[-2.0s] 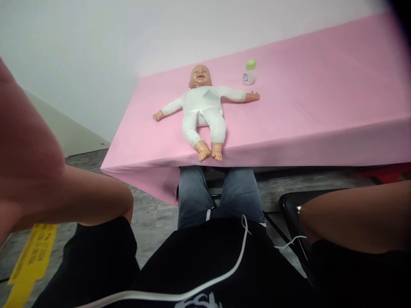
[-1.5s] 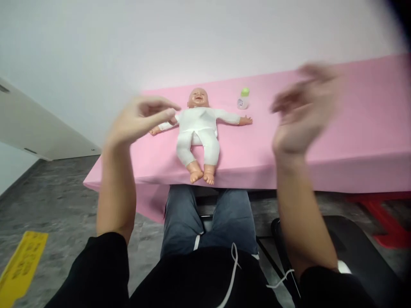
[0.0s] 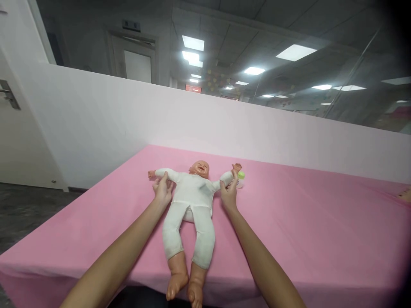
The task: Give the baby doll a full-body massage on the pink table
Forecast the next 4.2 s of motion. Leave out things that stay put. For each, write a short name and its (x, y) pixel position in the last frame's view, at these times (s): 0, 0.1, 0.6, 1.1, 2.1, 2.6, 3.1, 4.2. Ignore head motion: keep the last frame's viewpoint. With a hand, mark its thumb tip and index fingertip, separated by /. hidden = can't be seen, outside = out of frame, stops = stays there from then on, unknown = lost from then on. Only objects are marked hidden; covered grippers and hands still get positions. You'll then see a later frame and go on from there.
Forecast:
left hand: (169, 173)/(166, 174) (168, 173)/(166, 174) (168, 171)/(163, 169) (172, 172)/(171, 167) (169, 174)/(167, 179) (166, 177)/(162, 185) (190, 163)/(192, 162) (188, 165)/(192, 163)
right hand: (223, 182)/(232, 171) (223, 181)/(236, 170) (227, 178)/(228, 176) (221, 185)/(223, 181) (224, 184)/(226, 184) (222, 183)/(221, 183) (201, 168)/(200, 162) (201, 169)/(200, 163)

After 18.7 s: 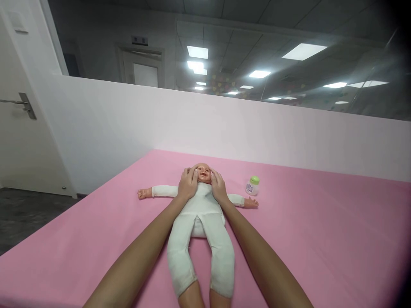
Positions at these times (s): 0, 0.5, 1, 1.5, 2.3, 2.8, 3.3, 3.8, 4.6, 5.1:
right hand: (214, 173)/(210, 169) (213, 173)/(209, 168) (214, 173)/(210, 169) (214, 174)/(210, 168) (206, 179)/(210, 170) stops

